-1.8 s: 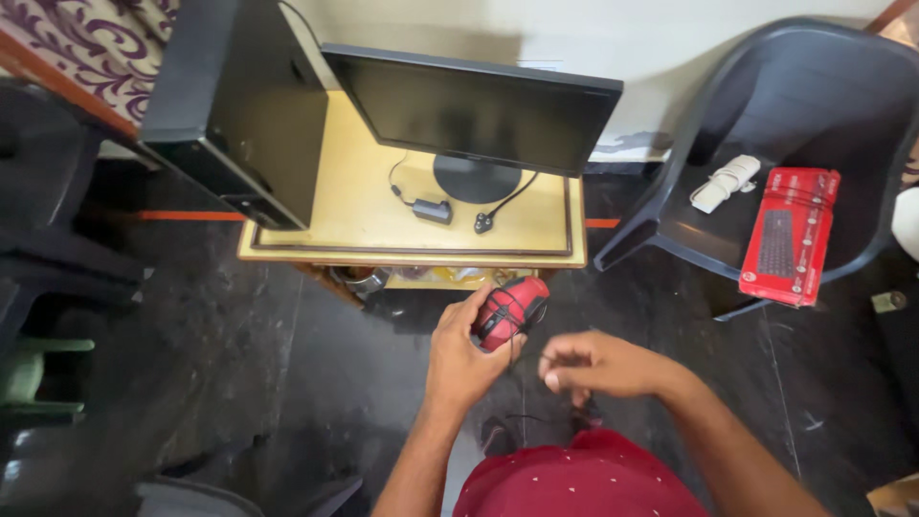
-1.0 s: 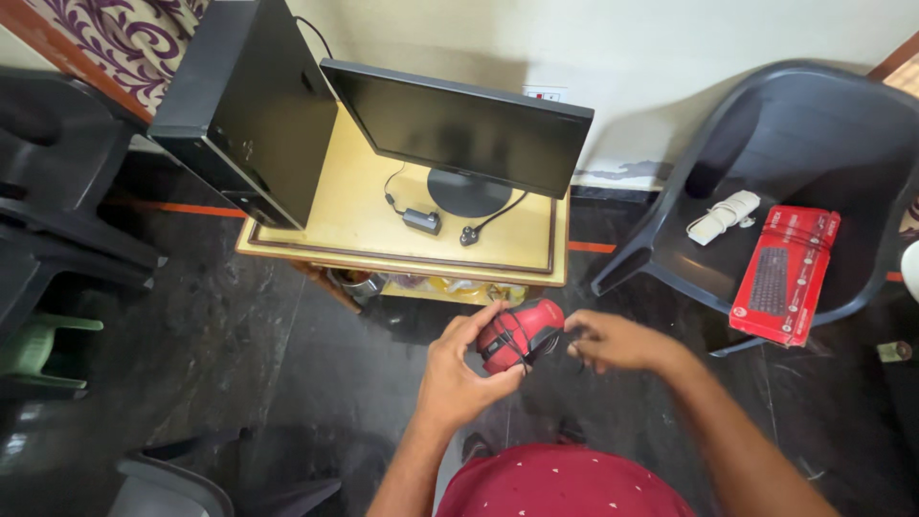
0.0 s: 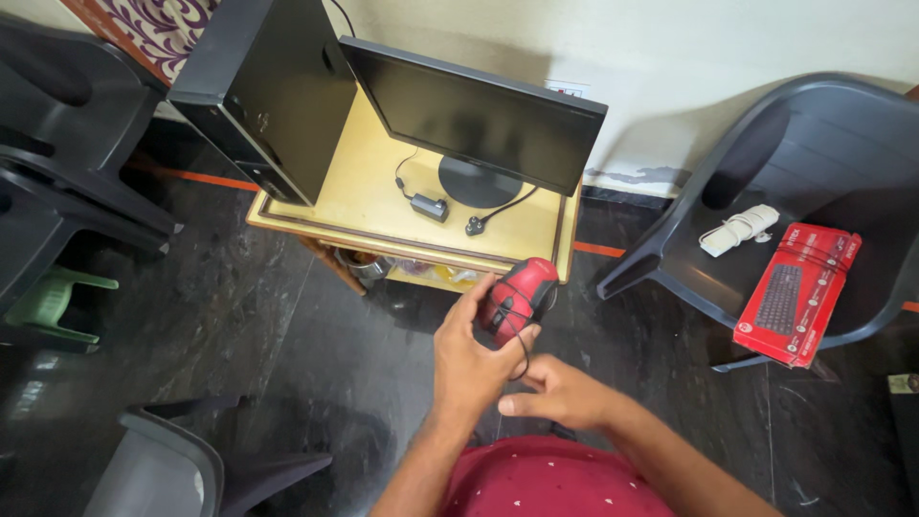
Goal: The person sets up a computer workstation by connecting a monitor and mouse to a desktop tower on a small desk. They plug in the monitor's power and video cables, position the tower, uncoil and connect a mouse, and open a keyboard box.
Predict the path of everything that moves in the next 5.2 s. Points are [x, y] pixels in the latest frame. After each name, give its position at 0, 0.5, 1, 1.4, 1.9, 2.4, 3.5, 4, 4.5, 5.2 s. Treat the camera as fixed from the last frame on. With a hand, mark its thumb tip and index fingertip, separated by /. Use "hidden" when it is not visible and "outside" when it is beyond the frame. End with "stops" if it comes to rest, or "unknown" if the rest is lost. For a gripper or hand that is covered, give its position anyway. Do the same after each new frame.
red and black wired mouse: [518, 299] [533, 345] [512, 309] [510, 325] [504, 320] [490, 315] [467, 284] [501, 333] [477, 350] [483, 255]
left hand: [534, 329]/[489, 274] [532, 385]/[500, 297] [516, 342]/[483, 283] [514, 354]/[487, 290] [508, 356]/[483, 296] [500, 339]/[468, 290] [475, 317]/[444, 274] [506, 363]/[481, 303] [475, 395]/[454, 298] [340, 326]/[344, 319]
right hand: [506, 402]/[490, 391] [591, 273]/[583, 280] [509, 394]/[503, 357] [551, 323]/[549, 326] [555, 348]/[547, 350] [544, 370]/[535, 382] [519, 416]/[499, 382] [518, 360]/[497, 292] [497, 377]/[471, 319] [482, 287]/[493, 227]

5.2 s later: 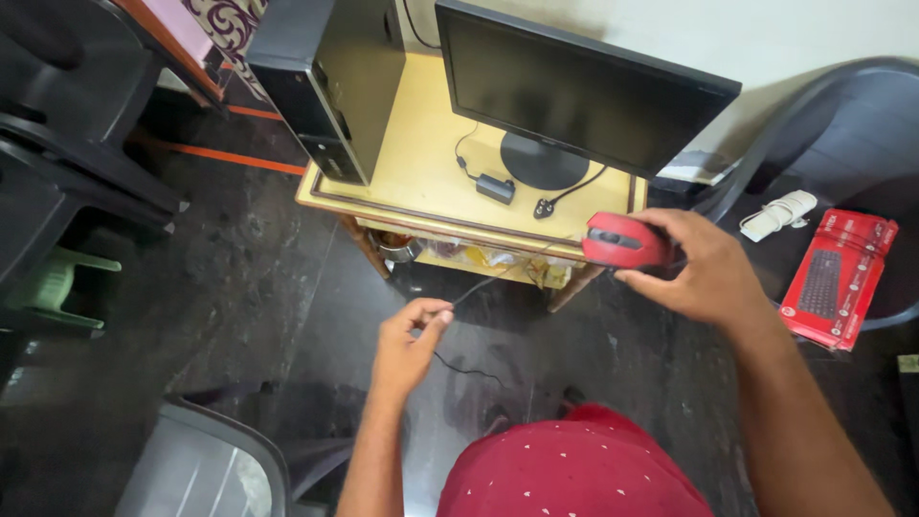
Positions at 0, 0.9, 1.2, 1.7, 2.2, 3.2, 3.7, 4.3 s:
red and black wired mouse: [626, 243] [585, 65] [576, 48] [578, 54] [587, 59] [438, 120] [438, 154] [451, 156]
left hand: [447, 315]/[447, 308] [397, 61]/[403, 72] [395, 9]/[400, 19] [393, 5]/[395, 11] [398, 98]/[404, 96] [345, 106]/[352, 105] [340, 159]/[347, 161] [361, 168]/[374, 175]
right hand: [624, 276]/[639, 213] [582, 72]/[612, 1] [566, 50]/outside [549, 45]/outside [553, 50]/outside [418, 111]/[436, 77] [424, 155]/[436, 128] [415, 169]/[422, 145]

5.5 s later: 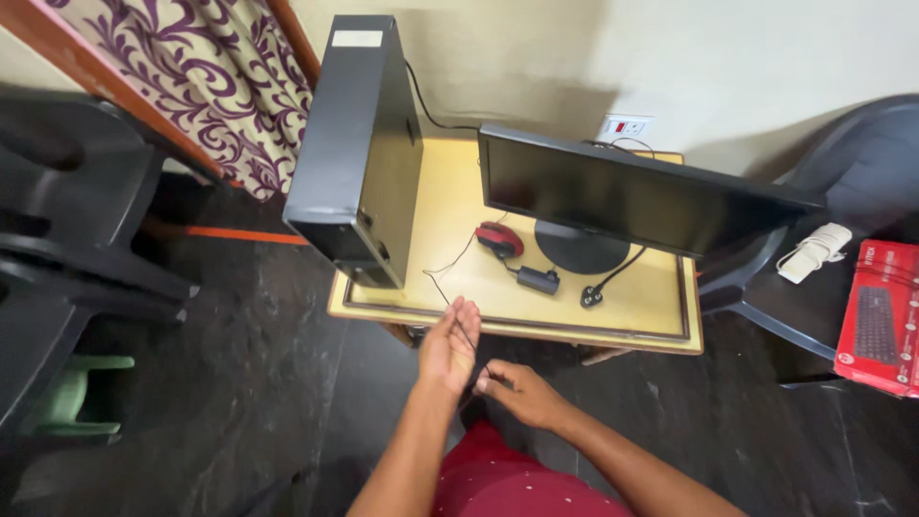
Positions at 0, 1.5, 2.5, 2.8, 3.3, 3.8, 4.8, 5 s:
left hand: [449, 312]/[461, 302] [394, 367]/[399, 347] [334, 352]/[343, 356] [298, 366]/[304, 365] [331, 365]/[335, 366] [311, 347]/[322, 339] [322, 285]/[334, 282] [327, 294]/[337, 294]
right hand: [481, 386]/[480, 386] [392, 347]/[396, 342] [379, 349]/[386, 341] [383, 350]/[384, 344] [346, 350]/[348, 342] [331, 322]/[322, 304] [316, 319]/[318, 306] [323, 290]/[329, 289]

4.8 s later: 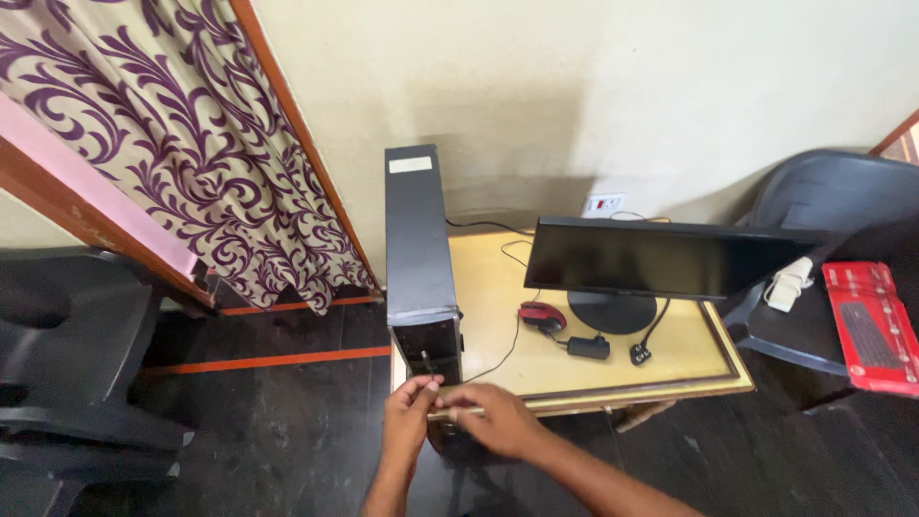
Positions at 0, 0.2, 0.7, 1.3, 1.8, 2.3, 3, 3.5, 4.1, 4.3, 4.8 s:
left hand: [433, 385]/[440, 381] [443, 392]/[449, 391] [447, 405]/[455, 410] [451, 423]/[456, 421] [449, 428]/[455, 420] [449, 430]/[454, 425] [448, 430]/[454, 423] [445, 419]/[450, 414] [446, 411]/[451, 411] [453, 418]/[456, 415] [486, 434]/[492, 435]
right hand: [457, 415]/[451, 403] [452, 386]/[450, 386] [451, 389]/[446, 399] [452, 400]/[449, 402] [452, 393]/[448, 398] [451, 390]/[449, 398] [449, 390]/[448, 399] [453, 387]/[450, 392] [451, 386]/[448, 392] [452, 391]/[449, 396] [495, 427]/[489, 426]

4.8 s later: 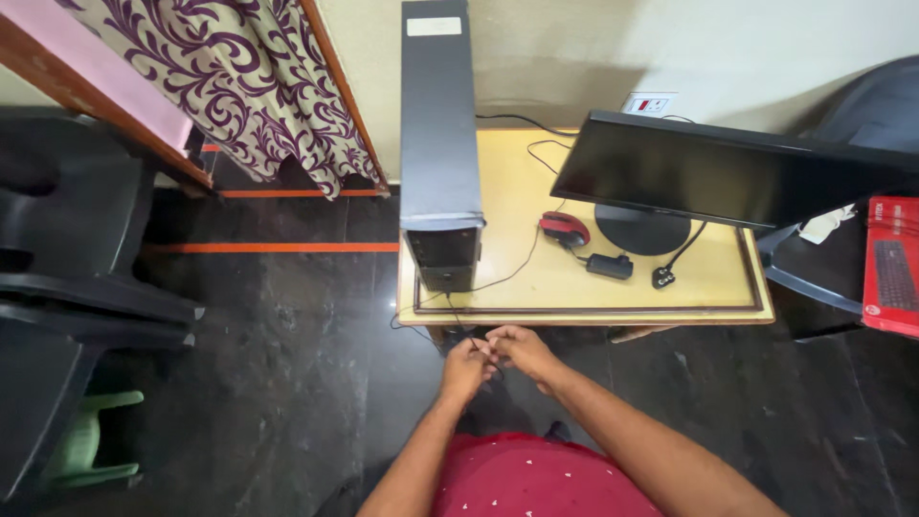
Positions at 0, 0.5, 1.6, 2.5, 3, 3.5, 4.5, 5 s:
red and black wired mouse: [564, 230] [564, 230] [565, 237] [565, 246] [623, 294] [682, 261] [740, 234] [754, 203]
left hand: [485, 347]/[491, 348] [529, 340]/[530, 333] [553, 288]/[560, 287] [538, 284]/[550, 280] [549, 291]/[552, 276] [730, 333]/[709, 308] [756, 296]/[756, 295] [680, 203]/[693, 197]
right hand: [495, 342]/[488, 339] [559, 362]/[552, 364] [556, 248]/[556, 229] [566, 253]/[575, 224] [656, 277]/[619, 279] [735, 254]/[702, 252] [824, 225]/[784, 217] [853, 202]/[801, 176]

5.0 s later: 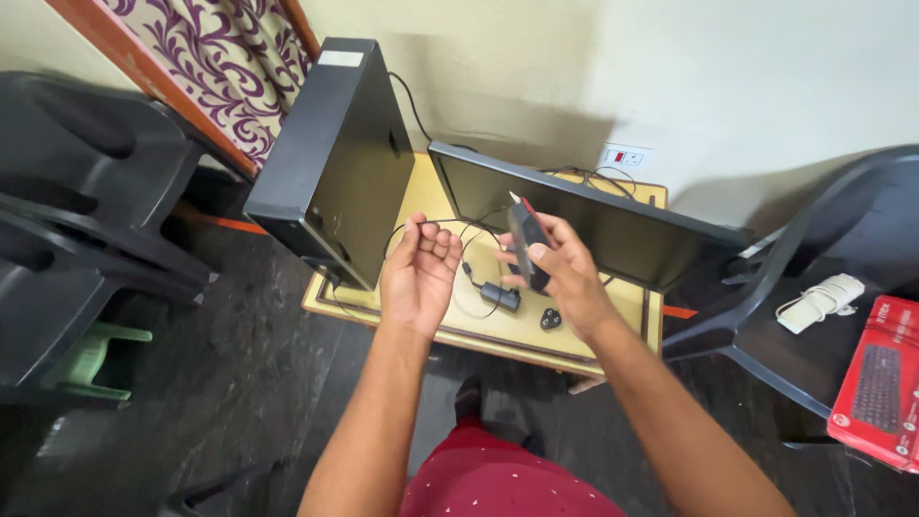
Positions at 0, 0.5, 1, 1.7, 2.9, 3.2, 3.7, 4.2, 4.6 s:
red and black wired mouse: [528, 243] [486, 118] [433, 49] [512, 64] [465, 52] [480, 37] [471, 35] outside [574, 99]
left hand: [407, 223]/[419, 220] [368, 162]/[377, 158] [374, 140]/[398, 177] [388, 134]/[399, 141] [424, 122]/[442, 148] [425, 106]/[435, 104] [452, 156]/[448, 157] [419, 199]/[418, 209] [428, 183]/[420, 190]
right hand: [535, 246]/[524, 218] [496, 117]/[480, 95] [432, 40]/[433, 37] [494, 75]/[526, 56] [453, 74]/[464, 33] [472, 34]/[478, 15] [470, 25]/[478, 14] outside [559, 110]/[586, 93]

